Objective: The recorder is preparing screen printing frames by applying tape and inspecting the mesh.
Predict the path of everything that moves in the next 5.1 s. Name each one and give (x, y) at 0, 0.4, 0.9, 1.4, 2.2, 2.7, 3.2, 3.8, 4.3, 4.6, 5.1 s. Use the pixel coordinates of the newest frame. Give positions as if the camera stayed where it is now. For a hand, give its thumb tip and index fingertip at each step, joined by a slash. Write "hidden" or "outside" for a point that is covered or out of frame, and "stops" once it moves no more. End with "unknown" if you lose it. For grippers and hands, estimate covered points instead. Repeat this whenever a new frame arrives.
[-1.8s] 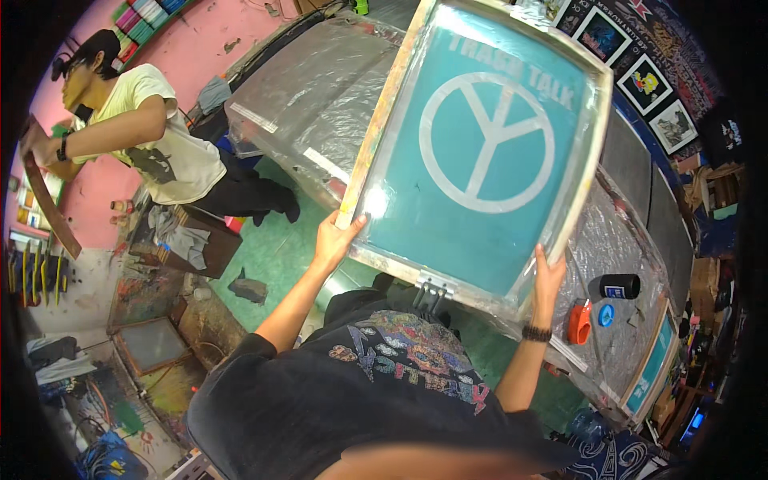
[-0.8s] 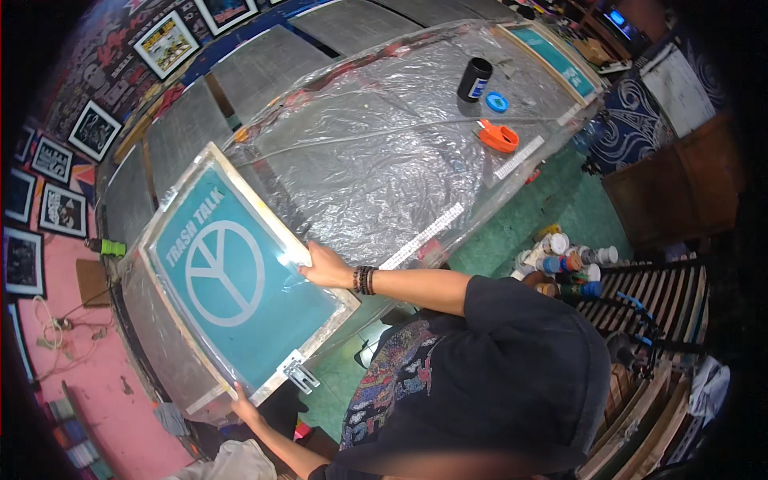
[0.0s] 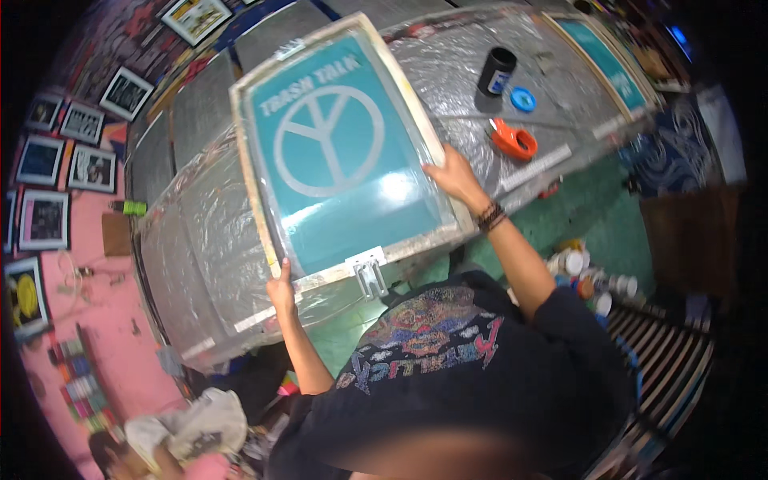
teal Trash Talk printing screen: (336, 154) (356, 169) (355, 178) (356, 177) (354, 168) stops
black jar with blue label: (497, 72) (497, 72) (497, 72) (497, 72) (497, 72) (497, 72) (497, 72) (494, 81) (496, 82) (498, 69) (519, 82)
round blue lid: (522, 98) (522, 98) (522, 98) (522, 98) (517, 100) (526, 98) (501, 98) (495, 52) (492, 57) (478, 56) (531, 80)
left hand: (285, 260)/(289, 272) (317, 267)/(318, 275) (317, 268)/(311, 280) (321, 270)/(308, 279) (524, 121)/(508, 102) (531, 116)/(507, 96) (517, 111)/(479, 98) (510, 68)/(474, 47) (500, 69)/(476, 50) (496, 57)/(460, 57) (541, 91)/(520, 62)
right hand: (424, 166)/(435, 153) (437, 176)/(444, 164) (430, 181)/(442, 171) (439, 184)/(448, 176) (523, 100)/(519, 94) (530, 100)/(530, 101) (521, 64)/(517, 68) (487, 58)/(484, 60) (483, 66)/(474, 69) (501, 57)/(490, 60) (494, 68)/(489, 75)

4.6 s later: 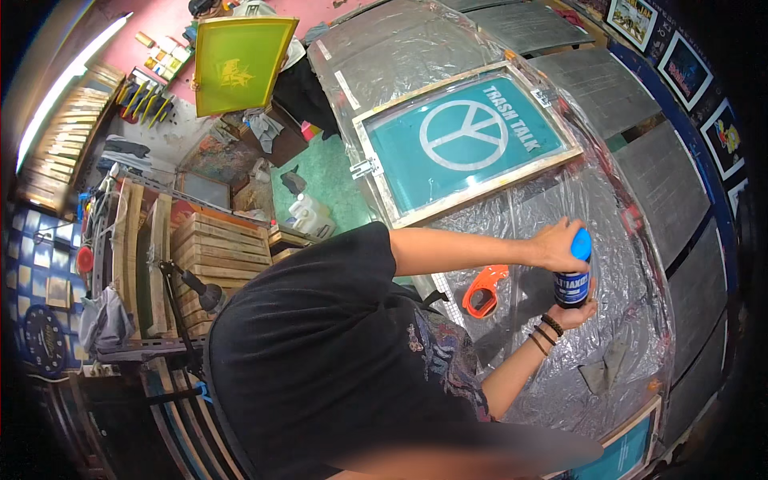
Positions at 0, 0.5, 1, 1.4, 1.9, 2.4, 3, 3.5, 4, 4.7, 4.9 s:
teal Trash Talk printing screen: (462, 138) (462, 138) (462, 138) (462, 138) (462, 138) (462, 138) (462, 138) (462, 138) (460, 145) (467, 149) (451, 119)
black jar with blue label: (574, 282) (552, 300) (560, 286) (520, 289) (537, 321) (540, 431) (556, 439) stops
round blue lid: (581, 245) (536, 283) (546, 246) (499, 245) (531, 268) (562, 436) (566, 451) stops
left hand: (583, 271)/(581, 230) (526, 305)/(562, 276) (562, 235)/(569, 209) (480, 264)/(530, 251) (534, 287)/(561, 261) (534, 440)/(577, 435) (544, 456)/(584, 445) (508, 350)/(516, 339) (358, 140)/(353, 136) (377, 118)/(370, 115) (350, 92)/(352, 94)
right hand: (596, 299)/(594, 288) (582, 289)/(572, 281) (598, 329)/(597, 303) (558, 303)/(551, 296) (562, 382)/(563, 371) (549, 432)/(552, 420) (549, 463)/(549, 463) (565, 468)/(568, 468) (498, 262)/(508, 261) (448, 215)/(467, 220) (433, 180)/(457, 181)

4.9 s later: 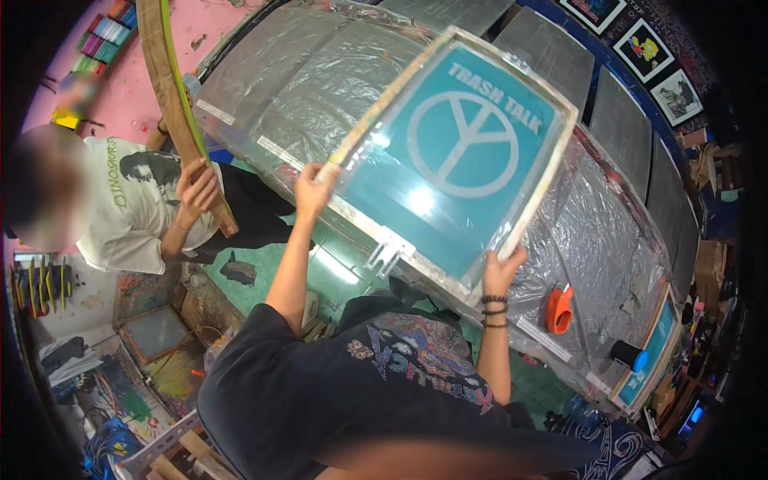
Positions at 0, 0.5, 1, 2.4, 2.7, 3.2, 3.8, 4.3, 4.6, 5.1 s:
teal Trash Talk printing screen: (456, 158) (349, 97) (343, 90) hidden hidden (110, 206) stops
green printing screen with wooden frame: (174, 96) (174, 96) (174, 96) (318, 141) (379, 160) (500, 196) (512, 218) (504, 220) (494, 223) (464, 215)
left hand: (326, 169)/(319, 167) (287, 159)/(284, 160) (259, 172)/(269, 167) (280, 239)/(302, 246) (255, 242)/(266, 230) (392, 254)/(389, 246) (455, 277)/(446, 272) (446, 290)/(430, 286) (432, 285)/(414, 278) (373, 290)/(371, 275)
right hand: (492, 249)/(514, 240) (387, 154)/(412, 142) (359, 145)/(387, 137) (411, 138)/(447, 118) (490, 162)/(509, 140) (560, 185)/(558, 176) (568, 188)/(562, 185) (543, 243)/(555, 228) (515, 283)/(538, 258) (524, 288)/(542, 277)

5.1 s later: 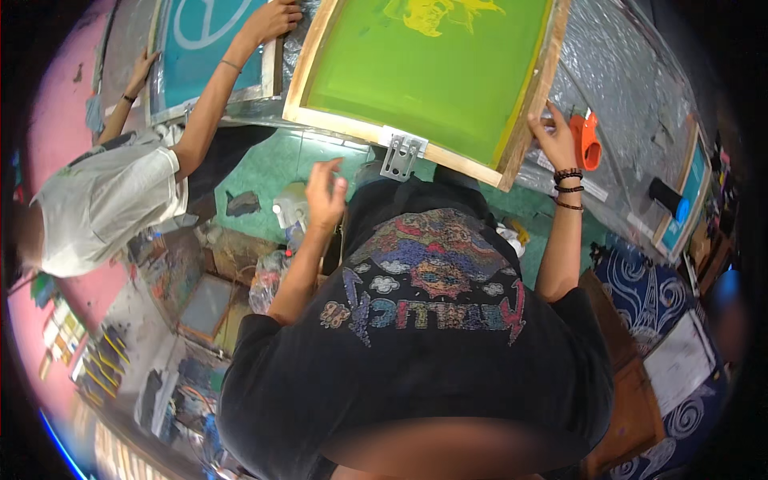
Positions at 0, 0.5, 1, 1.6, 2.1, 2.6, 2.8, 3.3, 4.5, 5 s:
green printing screen with wooden frame: (426, 48) (448, 37) (458, 44) (420, 77) stops
orange tape dispenser: (586, 142) (586, 142) (586, 142) (585, 136) (534, 141) (443, 183) (429, 181) (416, 154) (549, 185) (547, 186)
strip of clear tape: hidden hidden hidden hidden hidden hidden hidden (375, 144) (411, 134) (413, 128)
left hand: (350, 174)/(342, 157) (321, 72)/(303, 70) (321, 86)/(299, 82) (313, 97)/(305, 87) (417, 126)/(423, 78) (386, 187)/(401, 163) (383, 169)/(394, 159) (376, 127)/(375, 126) (289, 111)/(287, 115) (290, 109)/(287, 113)
right hand: (535, 119)/(554, 103) (520, 123)/(541, 122) (518, 119)/(543, 113) (569, 131)/(594, 132) (541, 156)/(528, 122) (440, 207)/(435, 157) (418, 210)/(427, 159) (401, 177)/(427, 130) (543, 182)/(558, 174) (537, 177)/(561, 183)

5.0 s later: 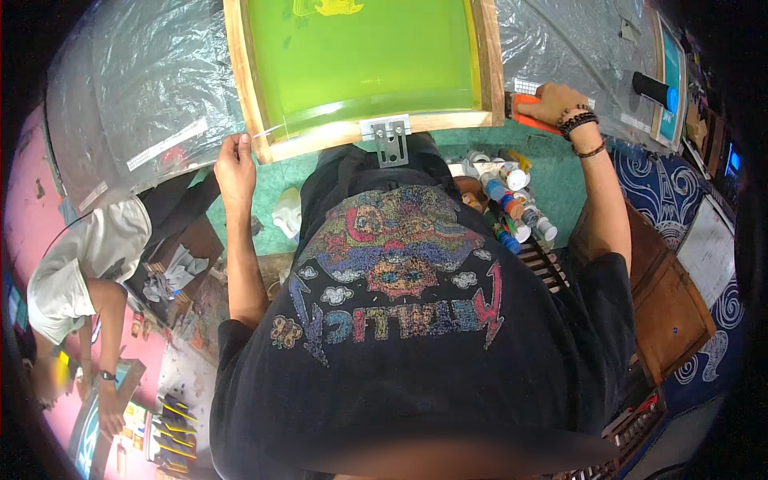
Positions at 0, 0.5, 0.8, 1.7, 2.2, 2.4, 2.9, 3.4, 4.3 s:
orange tape dispenser: (533, 112) (560, 90) (546, 40) (548, 48) stops
left hand: (245, 135)/(244, 141) (246, 139)/(245, 142) (244, 136)/(244, 140) (239, 140)/(237, 141) (246, 114)/(232, 121) (261, 118)/(245, 122) (269, 116)/(250, 123) (274, 122)/(261, 121) (252, 122)/(229, 120)
right hand: (519, 106)/(546, 103) (546, 79)/(568, 78) (535, 43)/(560, 34) (525, 96)/(526, 93) (519, 82)/(529, 86) (497, 85)/(519, 91) (490, 85)/(517, 87) (481, 94)/(504, 92) (487, 89)/(515, 89)

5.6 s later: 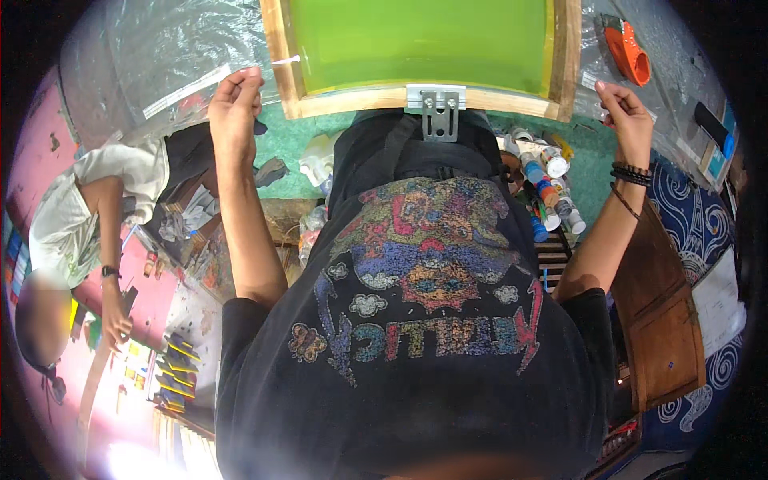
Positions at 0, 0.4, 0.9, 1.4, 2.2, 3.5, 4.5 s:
strip of clear tape: (432, 60) (430, 62) (429, 53) (427, 69) (426, 70) (440, 82) (429, 74)
left hand: (258, 70)/(257, 73) (299, 70)/(286, 72) (288, 63)/(277, 64) (304, 76)/(293, 76) (305, 77)/(295, 72) (432, 85)/(422, 78) (332, 109)/(312, 87)
right hand: (598, 85)/(601, 88) (563, 77)/(586, 88) (569, 67)/(598, 82) (551, 78)/(579, 87) (547, 81)/(574, 85) (457, 75)/(465, 73) (533, 121)/(550, 92)

